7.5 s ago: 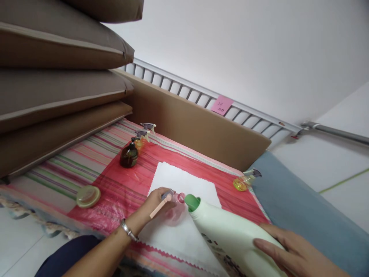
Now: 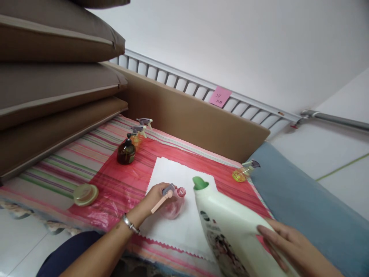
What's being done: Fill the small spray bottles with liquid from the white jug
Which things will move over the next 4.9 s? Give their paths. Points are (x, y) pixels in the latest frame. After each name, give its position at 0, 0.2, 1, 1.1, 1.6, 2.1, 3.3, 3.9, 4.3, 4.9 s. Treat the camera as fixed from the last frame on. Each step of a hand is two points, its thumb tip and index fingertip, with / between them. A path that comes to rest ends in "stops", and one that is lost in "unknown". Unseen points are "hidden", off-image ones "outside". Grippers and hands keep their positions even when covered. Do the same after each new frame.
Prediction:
white jug with green spout: (236, 235) (236, 214) (198, 167) (198, 167) (195, 162) stops
clear pink bottle: (174, 205) (174, 204) (174, 199) (174, 200) (167, 201) (167, 201) (172, 204) (172, 202) (172, 201) (172, 197)
grey and pink spray head: (167, 192) (166, 193) (168, 194) (168, 194) (167, 187) (174, 227) (197, 174) (185, 181) (183, 180) (181, 181)
left hand: (177, 199)/(177, 190) (176, 197)/(175, 189) (176, 199)/(177, 191) (177, 199)/(177, 192) (166, 191)/(171, 185) (183, 246)/(178, 242) (177, 204)/(178, 184) (178, 204)/(181, 189) (179, 205)/(181, 187) (186, 195)/(184, 185)
right hand: (254, 221)/(266, 245) (260, 200)/(267, 224) (201, 173)/(203, 177) (207, 176)/(211, 174) (204, 187)/(205, 179) (166, 253)/(163, 224) (192, 170)/(193, 175) (179, 178)/(180, 181) (177, 179)/(175, 177) (179, 179)/(175, 173)

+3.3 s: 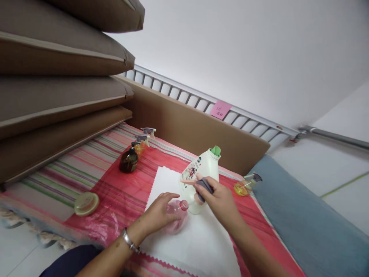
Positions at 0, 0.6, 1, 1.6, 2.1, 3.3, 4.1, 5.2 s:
grey and pink spray head: (202, 186) (189, 193) (187, 192) (185, 194) stops
left hand: (181, 218)/(181, 196) (181, 218)/(184, 201) (182, 218)/(185, 200) (190, 208)/(187, 197) (191, 209)/(188, 200) (188, 210)/(191, 203) (188, 212)/(189, 207) (188, 210)/(189, 199)
right hand: (197, 183)/(198, 188) (183, 190)/(183, 193) (181, 191)/(179, 188) (183, 190)/(179, 185) stops

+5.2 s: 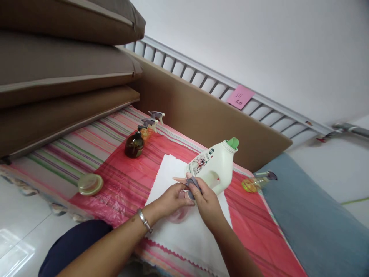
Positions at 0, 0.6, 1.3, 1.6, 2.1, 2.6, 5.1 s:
clear pink bottle: (178, 212) (178, 213) (175, 212) (176, 212) (174, 212) (175, 213) (269, 194)
grey and pink spray head: (192, 185) (192, 184) (190, 185) (190, 184) (189, 185) (189, 184) (279, 186)
left hand: (195, 203)/(197, 191) (196, 208)/(197, 189) (194, 206)/(196, 201) (196, 202)/(195, 189) (194, 201)/(198, 194) (194, 204)/(196, 198) unknown
right hand: (191, 183)/(185, 175) (191, 183)/(186, 175) (189, 183)/(183, 175) (189, 183)/(184, 175) (189, 183)/(184, 175) (188, 183)/(183, 176) (278, 189)/(280, 189)

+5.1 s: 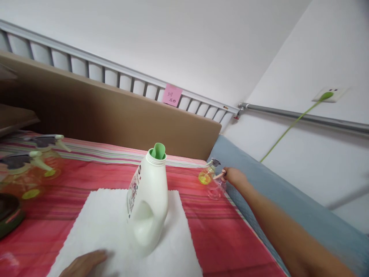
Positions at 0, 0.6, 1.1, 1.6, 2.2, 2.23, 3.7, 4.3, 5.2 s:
clear pink bottle: (216, 189) (212, 205) stops
round dark green bottle: (8, 214) (8, 214) (8, 214) (10, 217) outside outside outside outside outside

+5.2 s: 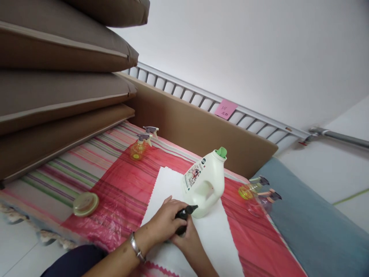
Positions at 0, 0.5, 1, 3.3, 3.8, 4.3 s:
white jug with green spout: (205, 182) (205, 182) (205, 182) hidden hidden (247, 254)
round dark green bottle: (179, 229) (169, 223) (176, 216) (176, 222) stops
black spray head: (187, 211) (149, 191) (163, 197) (172, 211) stops
left hand: (187, 224)/(194, 212) (161, 182)/(161, 188) (170, 199)/(169, 191) (178, 223)/(180, 204) stops
right hand: (169, 231)/(177, 204) (168, 235)/(176, 204) (174, 223)/(184, 200) unknown

